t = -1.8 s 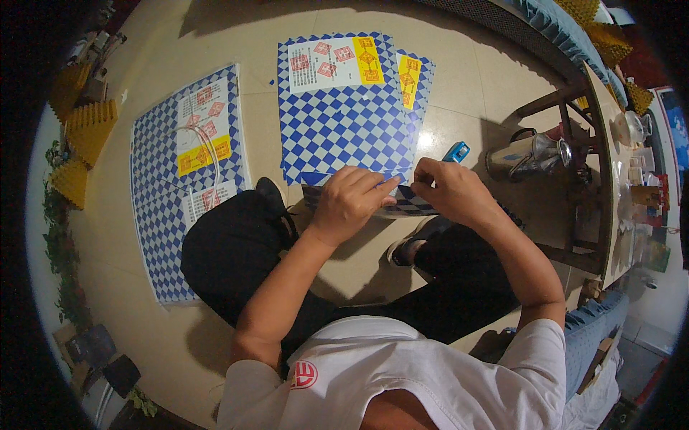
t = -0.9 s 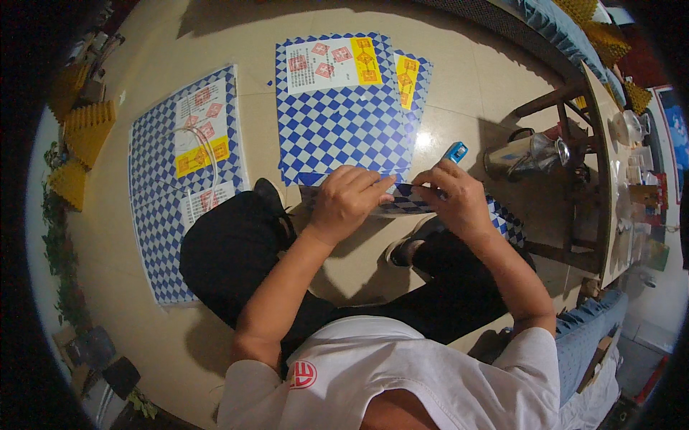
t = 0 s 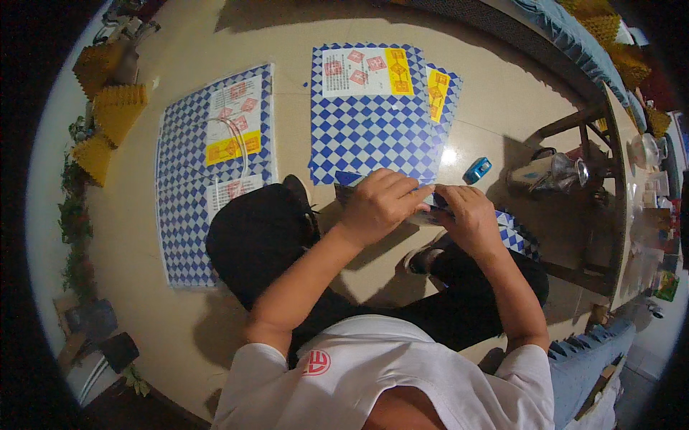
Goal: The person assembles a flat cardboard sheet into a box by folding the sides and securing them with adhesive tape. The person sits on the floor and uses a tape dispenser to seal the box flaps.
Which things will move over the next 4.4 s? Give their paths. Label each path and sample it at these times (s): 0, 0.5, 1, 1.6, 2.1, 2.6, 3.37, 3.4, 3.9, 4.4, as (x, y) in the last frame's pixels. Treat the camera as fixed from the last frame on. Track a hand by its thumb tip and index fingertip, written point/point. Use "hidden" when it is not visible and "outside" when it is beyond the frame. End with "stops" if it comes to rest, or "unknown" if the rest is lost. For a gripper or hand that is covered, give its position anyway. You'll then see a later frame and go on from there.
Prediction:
folded blue-and-white checkered cardboard box: (415, 209) (399, 200) (368, 202) (327, 193) (335, 187) stops
left hand: (421, 210)/(430, 187) (375, 176)/(362, 133) (382, 187)/(375, 172) (401, 221)/(399, 216) (400, 210)/(397, 208) (402, 207)/(402, 202) (402, 219)/(405, 212) stops
right hand: (431, 218)/(436, 190) (441, 225)/(451, 206) (416, 231)/(425, 212) (389, 220)/(397, 204) (414, 218)/(409, 205) (419, 215)/(416, 205) (424, 213)/(417, 209) (424, 213)/(417, 209) (413, 208)/(410, 210) (411, 219)/(412, 208)

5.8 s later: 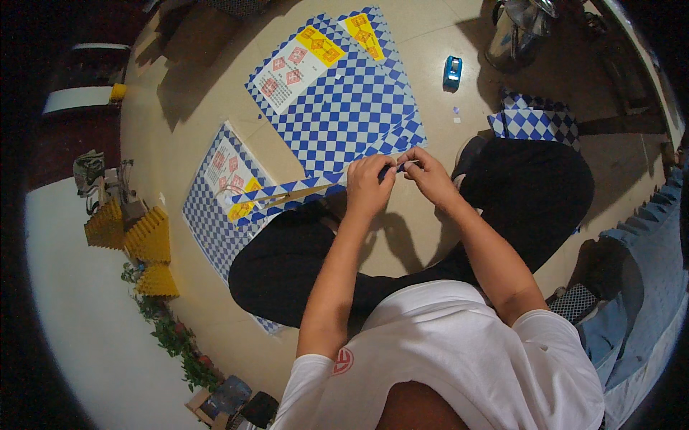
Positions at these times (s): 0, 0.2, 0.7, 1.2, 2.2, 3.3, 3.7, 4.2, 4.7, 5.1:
folded blue-and-white checkered cardboard box: (319, 187) (319, 184) (316, 186) (317, 189) (317, 190) (316, 179) (324, 173) (358, 221) (387, 221) (391, 221)
left hand: (394, 171)/(392, 165) (394, 178)/(394, 170) (385, 176)/(387, 172) (387, 181)/(388, 177) (392, 183)/(390, 181) (365, 179)/(371, 161) (273, 162)/(266, 143) (292, 172)/(318, 163) (308, 159)/(336, 158) (309, 162)/(334, 149)
right hand: (403, 166)/(402, 164) (406, 160)/(402, 159) (397, 163)/(396, 163) (394, 166)/(392, 168) (398, 170)/(399, 171) (395, 176)/(387, 162) (408, 188)/(393, 154) (394, 277)/(386, 234) (338, 171)/(333, 160) (335, 160)/(333, 157)

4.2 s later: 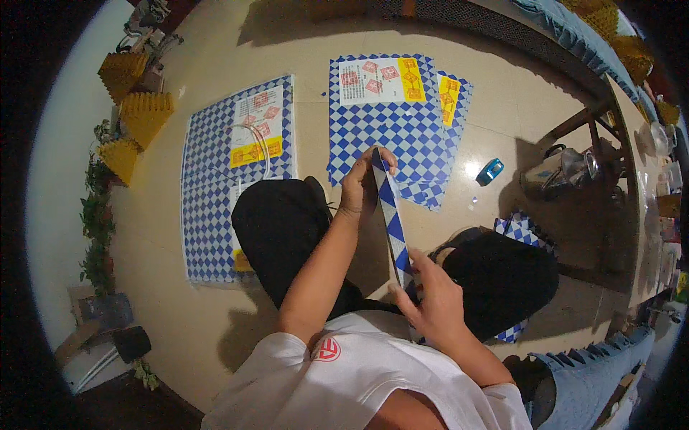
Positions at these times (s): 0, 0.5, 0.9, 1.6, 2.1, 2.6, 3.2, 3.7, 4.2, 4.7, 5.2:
folded blue-and-white checkered cardboard box: (394, 228) (401, 244) stops
left hand: (366, 155)/(389, 165) (371, 156)/(391, 171) (376, 159)/(398, 164) (393, 161)/(406, 159) (395, 161)/(406, 159) (394, 161)/(404, 158) (397, 163)/(408, 157) (398, 162)/(408, 157) (401, 173)/(401, 158) stops
right hand: (394, 289)/(413, 250) (399, 181)/(397, 171) (398, 173)/(395, 169) (400, 165)/(403, 161) (398, 160)/(400, 160) (402, 169)/(405, 165) (404, 173)/(407, 163) (403, 170)/(408, 165) (407, 158)/(410, 164) stops

